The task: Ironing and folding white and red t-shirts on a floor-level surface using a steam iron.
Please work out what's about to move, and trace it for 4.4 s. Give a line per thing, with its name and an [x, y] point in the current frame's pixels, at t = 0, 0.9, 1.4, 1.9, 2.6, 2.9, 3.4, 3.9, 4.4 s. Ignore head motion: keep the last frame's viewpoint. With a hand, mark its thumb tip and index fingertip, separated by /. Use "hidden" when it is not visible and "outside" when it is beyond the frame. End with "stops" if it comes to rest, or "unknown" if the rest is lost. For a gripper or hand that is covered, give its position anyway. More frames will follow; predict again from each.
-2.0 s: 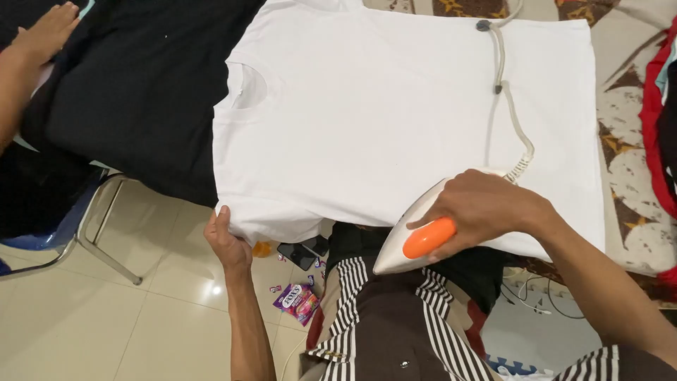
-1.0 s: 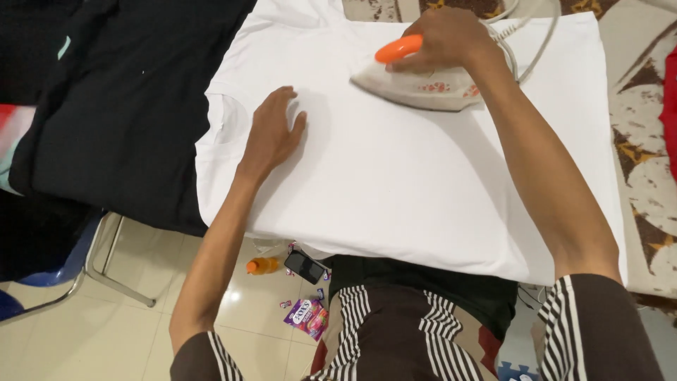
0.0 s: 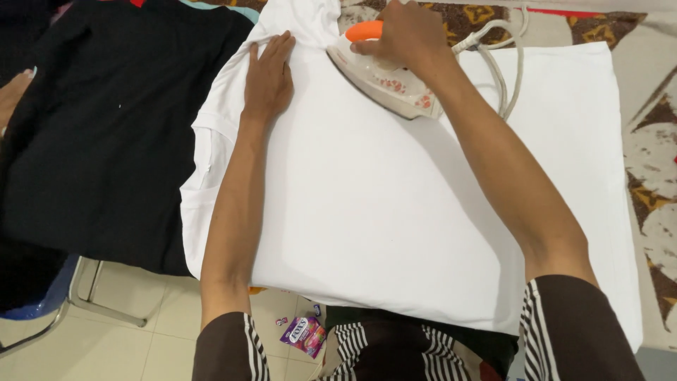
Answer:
white steam iron with orange handle: [387, 72] [530, 151] [531, 129] [546, 288] [547, 89] [593, 79] outside outside outside
left hand: [284, 60]/[294, 39] [281, 65]/[293, 45] [283, 68]/[296, 47] [284, 64]/[298, 44] [291, 60]/[299, 42] [295, 60]/[303, 41] [295, 62]/[300, 41] [298, 58]/[304, 38] [299, 55]/[306, 35]
right hand: [355, 49]/[391, 37] [524, 164]/[521, 139] [507, 121]/[548, 121] [543, 328]/[532, 282] [521, 68]/[554, 71] [596, 73]/[605, 68] outside outside outside

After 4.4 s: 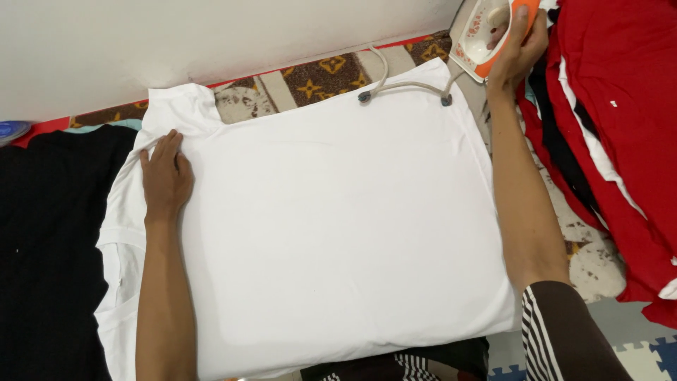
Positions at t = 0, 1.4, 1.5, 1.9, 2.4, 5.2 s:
white steam iron with orange handle: [493, 36] [454, 46] [454, 46] [454, 46] [454, 46] hidden
white t-shirt: [312, 228] [324, 234] [320, 236] [316, 241] [329, 234] [315, 233]
left hand: [179, 157]/[181, 137] [166, 103]/[161, 96] [153, 102]/[145, 97] [179, 228]/[174, 218] [133, 165]/[114, 168] [119, 173]/[114, 169]
right hand: [528, 13]/[511, 15] [284, 200]/[276, 167] [284, 201]/[275, 168] [277, 198]/[272, 169] [268, 185]/[271, 162] unknown

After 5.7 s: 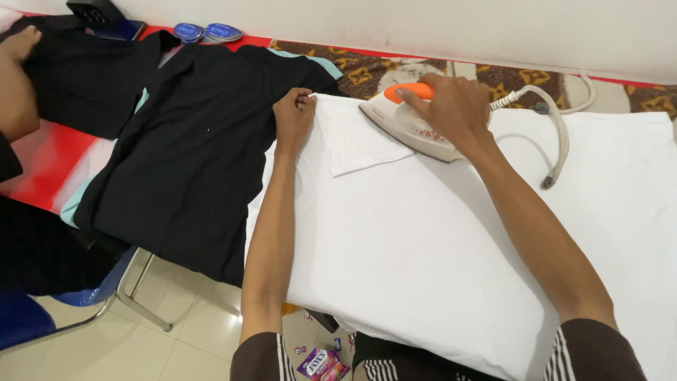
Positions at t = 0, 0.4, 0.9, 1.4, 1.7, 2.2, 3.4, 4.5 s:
white steam iron with orange handle: [418, 122] [390, 112] [373, 111] [371, 113] [372, 122] [369, 143] [323, 122] [357, 141]
left hand: [313, 99]/[312, 96] [312, 100]/[310, 95] [310, 99]/[308, 95] [308, 99]/[306, 95] [296, 89]/[303, 96] [293, 88]/[302, 94] [228, 93]/[260, 90] [253, 93]/[276, 98]
right hand: [400, 94]/[425, 87] [367, 94]/[392, 85] [350, 93]/[376, 86] [343, 94]/[362, 79] [348, 117]/[358, 98] [352, 145]/[356, 126] [299, 103]/[323, 93] [340, 141]/[346, 122]

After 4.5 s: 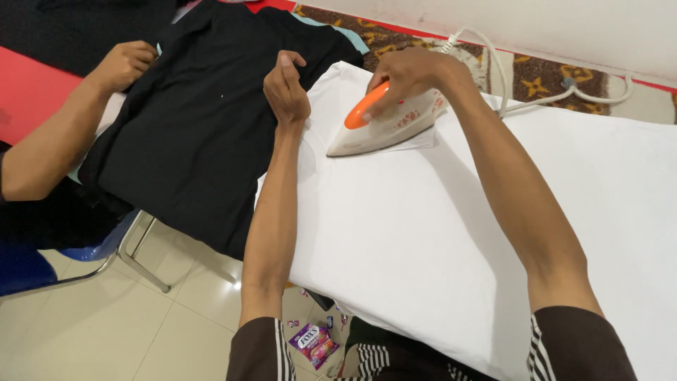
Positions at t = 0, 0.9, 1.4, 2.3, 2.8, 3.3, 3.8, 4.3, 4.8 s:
white steam iron with orange handle: [386, 122] [397, 86] [405, 74] [417, 114] [434, 163] [563, 127] outside outside outside
left hand: [283, 59]/[305, 68] [303, 60]/[315, 77] [344, 92]/[324, 108] [331, 91]/[319, 124] [371, 100]/[372, 78] [385, 112]/[385, 85] [384, 112]/[385, 85] [392, 110]/[387, 87] [387, 111]/[386, 85]
right hand: [367, 120]/[374, 101] [373, 64]/[396, 44] [385, 39]/[411, 30] [399, 108]/[410, 92] [421, 163]/[439, 154] [542, 97]/[572, 96] outside outside outside

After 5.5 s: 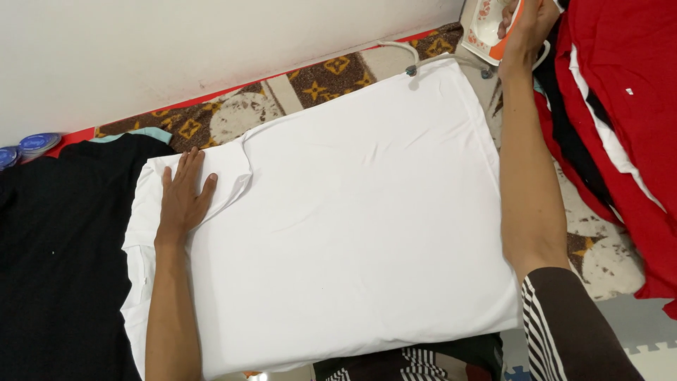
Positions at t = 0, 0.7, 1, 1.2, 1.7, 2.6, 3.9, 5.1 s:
white steam iron with orange handle: [493, 30] [492, 34] [468, 45] [468, 45] hidden hidden hidden hidden
white t-shirt: [323, 231] [323, 231] [323, 231] [323, 231] [323, 231] [310, 245] [342, 227] [329, 236]
left hand: [214, 176]/[201, 154] [224, 191]/[211, 166] [300, 290]/[283, 246] [343, 367]/[338, 318] outside/[215, 374] outside/[182, 358] [176, 270]/[172, 261] [143, 356]/[143, 351]
right hand: outside/[518, 13] [537, 12]/[513, 6] [550, 9]/outside [456, 12]/outside [268, 263]/[244, 227] [257, 259]/[241, 228] [270, 279]/[249, 263] unknown

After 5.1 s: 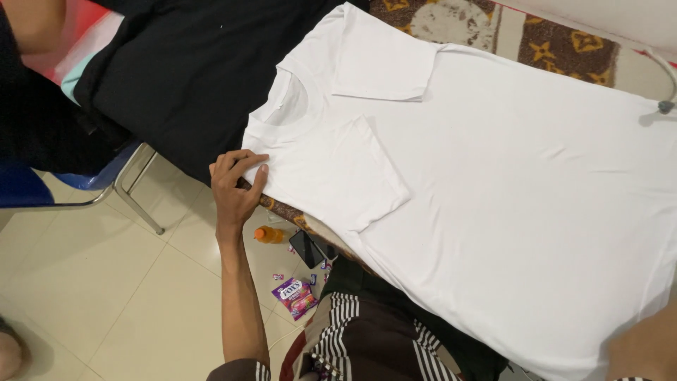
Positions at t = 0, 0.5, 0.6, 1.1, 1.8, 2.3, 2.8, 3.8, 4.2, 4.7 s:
white steam iron with orange handle: hidden hidden hidden [591, 105] [392, 191] [352, 186] [351, 163] [403, 164] [373, 173] [351, 181]
white t-shirt: [471, 190] [473, 194] [475, 193] [474, 198] [451, 191] [446, 189] [453, 191] [455, 204] [449, 204] [449, 204]
left hand: [267, 163]/[268, 159] [264, 164]/[264, 159] [264, 164]/[264, 159] [265, 175]/[258, 157] [266, 185]/[263, 166] [262, 184]/[263, 166] [261, 182]/[264, 167] [255, 184]/[261, 178] [244, 190]/[238, 173] [246, 192]/[239, 174]

